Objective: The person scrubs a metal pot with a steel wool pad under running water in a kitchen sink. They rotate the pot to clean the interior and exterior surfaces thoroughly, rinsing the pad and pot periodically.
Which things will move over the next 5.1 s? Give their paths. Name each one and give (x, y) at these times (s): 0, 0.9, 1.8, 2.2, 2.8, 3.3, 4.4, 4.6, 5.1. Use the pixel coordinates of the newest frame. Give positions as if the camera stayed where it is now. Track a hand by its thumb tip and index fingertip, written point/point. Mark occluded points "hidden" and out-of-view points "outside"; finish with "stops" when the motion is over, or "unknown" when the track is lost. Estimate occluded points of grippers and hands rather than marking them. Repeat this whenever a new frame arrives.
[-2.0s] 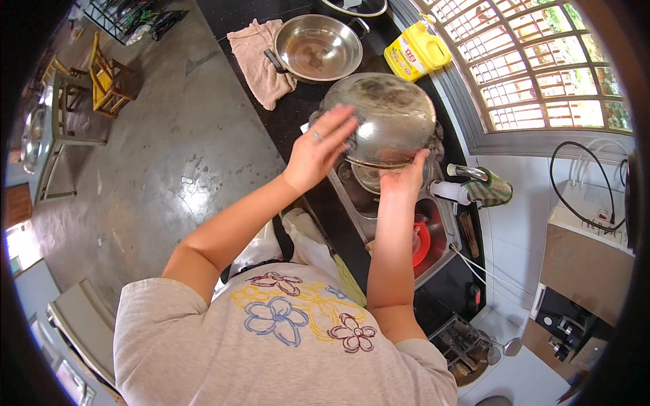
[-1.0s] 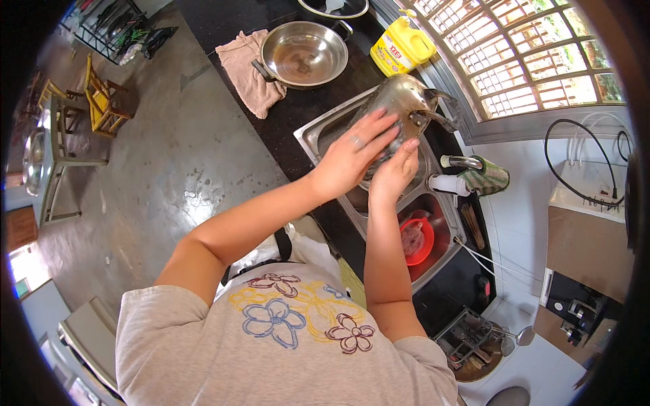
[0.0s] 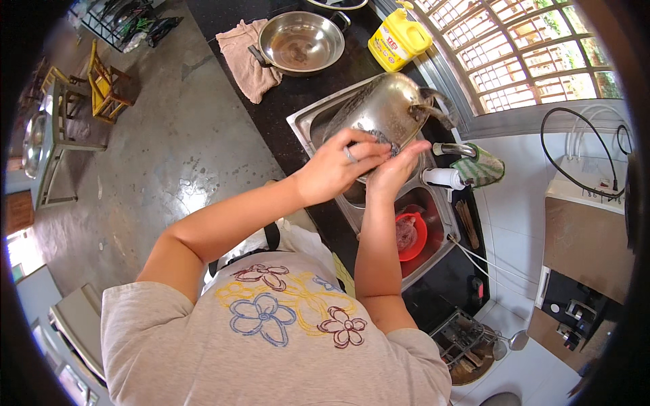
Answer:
steel pot with scorched bottom: (378, 120) (355, 106) (349, 115) (380, 101) (366, 144) (357, 138) (341, 147) stops
steel wool pad: (378, 143) (385, 121) (385, 144) (380, 140) (403, 116) (402, 116) (383, 120) (381, 115) (377, 110)
left hand: (364, 164)/(392, 149) (328, 138)/(332, 138) (360, 124)/(370, 124) (370, 106)/(374, 102) (367, 107)/(367, 129) (371, 107)/(362, 116) (343, 104)/(334, 109) (339, 105)/(333, 109) (332, 101)/(325, 106)
right hand: (429, 146)/(397, 118) (409, 118)/(397, 108) (395, 160)/(388, 168) (369, 147)/(389, 131) (388, 110)/(393, 105) (394, 113)/(402, 106) (380, 114)/(381, 108) (375, 112)/(378, 107) (373, 109)/(375, 103)

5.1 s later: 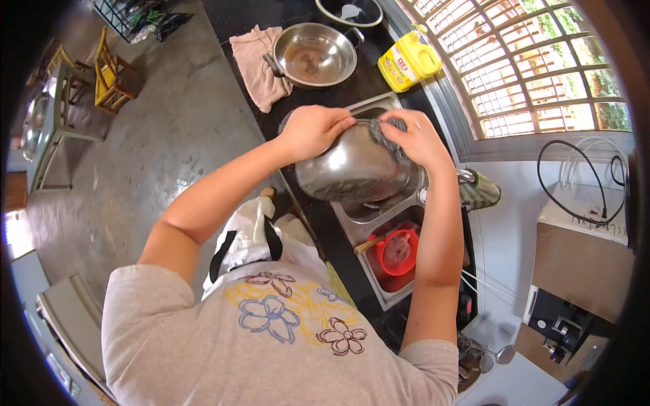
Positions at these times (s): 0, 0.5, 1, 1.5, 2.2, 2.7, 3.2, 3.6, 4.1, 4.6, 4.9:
steel pot with scorched bottom: (353, 162) (351, 167) (347, 169) (350, 163) (347, 149) (351, 118) (343, 95) (344, 98) (363, 120) (359, 137) (368, 144)
steel wool pad: (389, 133) (414, 147) (381, 138) (429, 161) (416, 140) (375, 150) (383, 152) (397, 150) (409, 115) (399, 115) (421, 121)
left hand: (349, 121)/(341, 125) (337, 123)/(328, 130) (344, 131)/(337, 134) (308, 113)/(305, 132) (326, 117)/(321, 121) (339, 170)/(343, 150) (346, 159)/(349, 149) (341, 164)/(347, 157) (345, 109)/(348, 124) (342, 105)/(347, 132) (347, 114)/(339, 142)
right hand: (386, 131)/(387, 125) (398, 138)/(399, 130) (375, 138)/(378, 129) (423, 148)/(420, 138) (403, 139)/(404, 130) (375, 149)/(375, 142) (387, 133)/(401, 134) (394, 136)/(411, 137) (402, 99)/(412, 92) (385, 113)/(395, 107) (398, 113)/(404, 114)

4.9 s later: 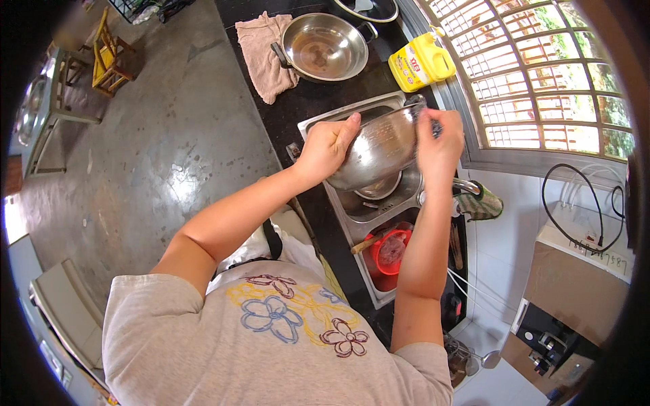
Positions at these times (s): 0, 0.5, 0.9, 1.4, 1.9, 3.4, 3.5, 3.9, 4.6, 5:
steel pot with scorched bottom: (374, 147) (371, 136) (376, 145) (386, 123) (371, 140) (368, 143) (366, 148) (376, 137) stops
steel wool pad: (431, 128) (407, 134) (434, 125) (358, 160) (428, 131) (434, 153) (431, 139) (440, 131) (420, 133) (385, 148)
left hand: (354, 115)/(343, 142) (352, 110)/(347, 138) (355, 115)/(344, 143) (346, 99)/(345, 135) (351, 136)/(346, 142) (328, 136)/(330, 132) (345, 149)/(342, 136) (376, 138)/(365, 120) (335, 105)/(334, 132) (336, 106)/(333, 135)
right hand: (408, 118)/(413, 119) (399, 121)/(406, 128) (411, 113)/(418, 118) (366, 144)/(370, 153) (406, 118)/(412, 120) (434, 134)/(426, 122) (427, 134)/(426, 121) (431, 118)/(445, 114) (400, 128)/(406, 132) (393, 135)/(400, 142)

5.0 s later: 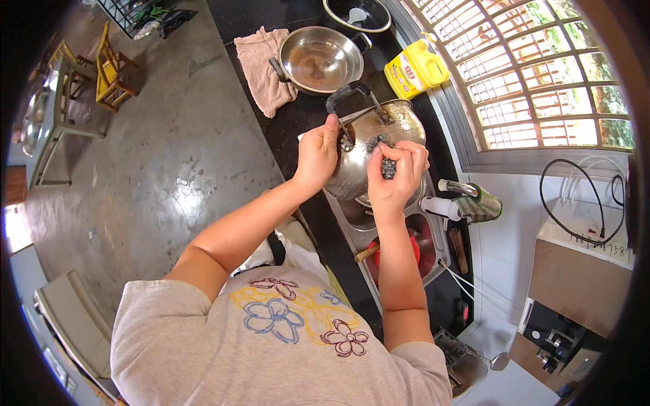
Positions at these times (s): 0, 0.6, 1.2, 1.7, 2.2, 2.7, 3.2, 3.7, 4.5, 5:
steel pot with scorched bottom: (374, 147) (371, 145) (360, 158) (367, 151) (355, 141) (364, 145) (403, 156) (403, 164) (404, 143) (382, 159)
steel wool pad: (383, 157) (425, 148) (388, 165) (422, 148) (418, 153) (409, 162) (430, 184) (406, 194) (389, 139) (422, 116)
left hand: (335, 118)/(333, 146) (318, 97)/(321, 87) (360, 129)/(349, 139) (350, 119)/(345, 135) (309, 91)/(321, 107) (348, 96)/(349, 84) (414, 187)/(443, 170) (396, 201)/(414, 185) (382, 156)/(389, 137) (419, 121)/(420, 97)
right hand: (390, 144)/(397, 150) (418, 137)/(422, 132) (382, 155)/(392, 153) (408, 140)/(414, 145) (422, 138)/(425, 140) (414, 153)/(411, 154) (435, 175)/(431, 156) (407, 198)/(425, 160) (403, 170)/(426, 141) (400, 149)/(412, 140)

